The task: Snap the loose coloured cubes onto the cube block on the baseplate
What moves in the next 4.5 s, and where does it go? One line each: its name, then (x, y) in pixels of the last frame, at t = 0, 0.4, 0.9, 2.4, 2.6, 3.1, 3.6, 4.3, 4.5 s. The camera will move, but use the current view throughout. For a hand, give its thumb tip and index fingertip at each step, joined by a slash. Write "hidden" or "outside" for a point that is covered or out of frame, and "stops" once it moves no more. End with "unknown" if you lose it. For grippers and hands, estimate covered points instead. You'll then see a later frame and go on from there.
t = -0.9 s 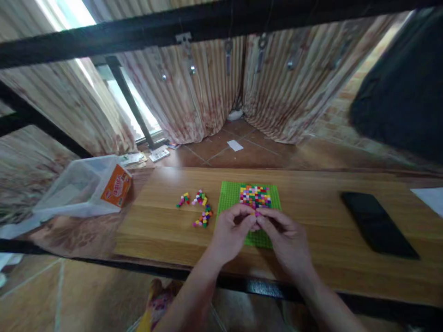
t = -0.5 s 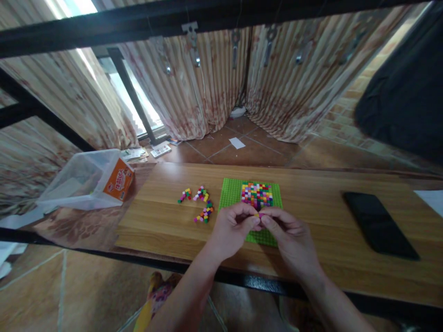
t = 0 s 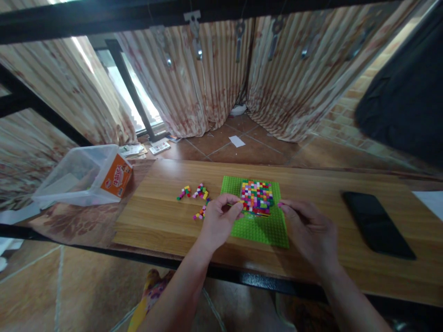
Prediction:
magenta cube: (280, 204) (270, 206) (267, 205) hidden hidden hidden hidden hidden hidden
red cube: hidden hidden hidden hidden hidden (260, 214) (279, 206) (272, 207) (271, 208)
yellow cube: hidden hidden hidden hidden hidden (255, 211) (241, 200) stops
left hand: (246, 204)/(241, 207) (243, 204)/(240, 207) (242, 203)/(239, 207) (248, 206)/(244, 209) (251, 207)/(247, 209) (261, 214)/(257, 215) (245, 202)/(242, 204) stops
right hand: (282, 206)/(278, 205) (272, 209)/(268, 209) (268, 206)/(270, 209) (269, 201)/(270, 197) (267, 207)/(264, 204) (260, 215)/(257, 218) (283, 209)/(278, 208) (272, 206)/(272, 208) (271, 207)/(273, 208)

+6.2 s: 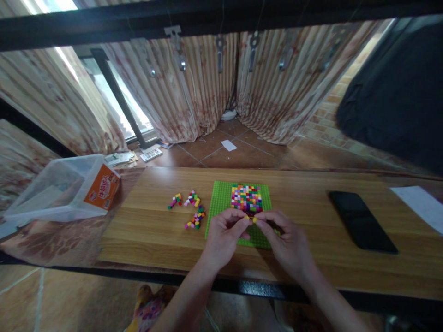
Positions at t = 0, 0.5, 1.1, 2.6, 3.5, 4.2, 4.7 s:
yellow cube: (255, 219) (263, 214) (262, 213) hidden hidden hidden hidden
yellow cube: hidden (244, 215) (241, 214) (244, 215) (258, 212) (258, 209) hidden
left hand: (254, 218)/(249, 220) (249, 216)/(246, 216) (245, 215)/(243, 216) (247, 217)/(246, 217) (251, 220)/(253, 215) (258, 232)/(261, 213) (259, 233)/(261, 213)
right hand: (259, 220)/(254, 223) (266, 215)/(264, 216) (260, 215)/(264, 214) (260, 210)/(265, 211) (261, 214)/(257, 214) (259, 211)/(258, 212) (257, 206)/(262, 206)

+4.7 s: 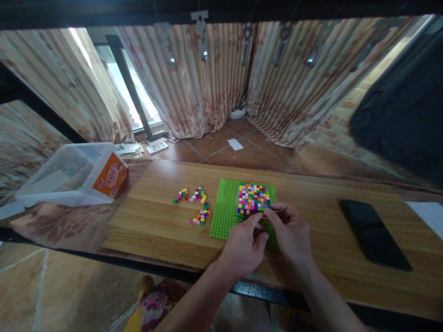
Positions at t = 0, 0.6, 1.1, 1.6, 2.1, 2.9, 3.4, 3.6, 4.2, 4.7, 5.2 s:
lime green cube: hidden hidden hidden hidden hidden hidden hidden (208, 203) (254, 227) (258, 224) (262, 223)
left hand: (266, 236)/(269, 216) (266, 237)/(268, 216) (257, 227)/(263, 218) (202, 217)/(205, 214) (201, 193)/(199, 181) (197, 214)/(207, 209) (197, 209)/(202, 210) (204, 206)/(207, 207) (248, 230)/(252, 232) (251, 230)/(257, 231) (257, 236)/(263, 227)
right hand: (265, 207)/(270, 208) (267, 208)/(271, 210) (272, 204)/(272, 199) (262, 210)/(266, 193) (251, 215)/(253, 196) (257, 220)/(255, 202) (263, 223)/(262, 207) (285, 211)/(283, 200) (269, 229)/(265, 220) (263, 226)/(260, 224) (267, 224)/(266, 224)

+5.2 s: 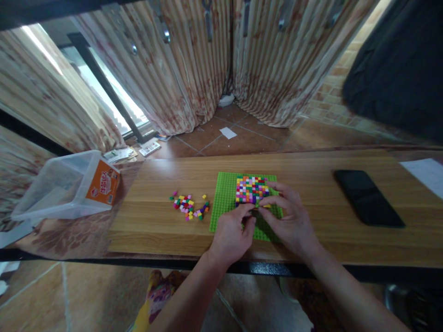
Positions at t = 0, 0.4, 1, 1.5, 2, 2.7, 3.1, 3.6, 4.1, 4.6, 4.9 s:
magenta cube: hidden hidden hidden hidden hidden hidden hidden hidden (209, 204) (241, 219) (246, 221)
yellow cube: hidden hidden hidden hidden hidden hidden hidden hidden (207, 199) (227, 210) (242, 219)
left hand: (253, 219)/(259, 209) (253, 220)/(259, 209) (254, 221)/(259, 210) (255, 223)/(258, 208) (210, 200)/(217, 200) (180, 202)/(188, 196) (185, 207)/(194, 202) (188, 206)/(195, 205) (208, 202)/(210, 206) (242, 218)/(243, 219) (247, 224)/(244, 225)
right hand: (262, 206)/(260, 206) (263, 205)/(264, 198) (263, 205)/(260, 200) (262, 204)/(258, 200) (262, 204)/(259, 196) (262, 203)/(262, 194) (262, 202)/(263, 196) (262, 202)/(262, 197) (257, 208)/(256, 202) (244, 221)/(238, 217) (248, 225)/(242, 221)

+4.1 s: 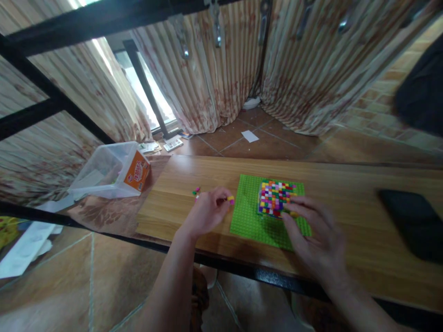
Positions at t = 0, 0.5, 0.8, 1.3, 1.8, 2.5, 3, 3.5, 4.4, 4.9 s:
magenta cube: (231, 203) (266, 224) (271, 227) (276, 228) (291, 212) (286, 211) hidden hidden hidden hidden
yellow cube: (230, 198) (251, 212) (266, 223) (273, 227) (275, 223) (270, 218) (270, 216) (272, 212) (276, 210) (276, 210)
left hand: (231, 202)/(232, 206) (267, 222)/(268, 224) (272, 229)/(269, 230) (277, 233)/(276, 238) (275, 223)/(278, 232) (270, 220)/(273, 224) (268, 218)/(272, 223) (269, 215)/(275, 219) (272, 212)/(273, 214) (270, 213)/(272, 216)
right hand: (284, 215)/(284, 208) (269, 226)/(263, 221) (273, 231)/(267, 226) (278, 230)/(275, 232) (295, 216)/(290, 214) (290, 213)/(288, 214) (287, 212)/(296, 211) (288, 212)/(296, 210) (287, 210)/(293, 206) (284, 214)/(282, 210)

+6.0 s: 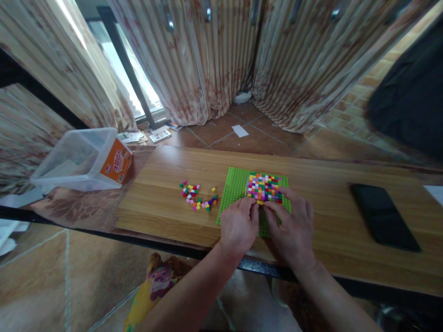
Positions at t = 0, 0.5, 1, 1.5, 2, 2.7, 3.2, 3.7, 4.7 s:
yellow cube: (214, 190) (214, 190) (214, 190) (214, 190) (214, 190) (214, 190) hidden hidden (272, 199)
left hand: (254, 206)/(257, 205) (257, 206)/(261, 207) (258, 208)/(262, 207) (258, 206)/(260, 209) (258, 206)/(259, 211) (256, 204)/(259, 207) (211, 187)/(216, 188) (229, 184)/(235, 185) (267, 201)/(273, 190)
right hand: (267, 208)/(263, 206) (266, 205)/(262, 204) (267, 205)/(266, 205) (270, 203)/(278, 194) (268, 202)/(277, 192) (268, 201)/(275, 192) (276, 202)/(282, 194) unknown

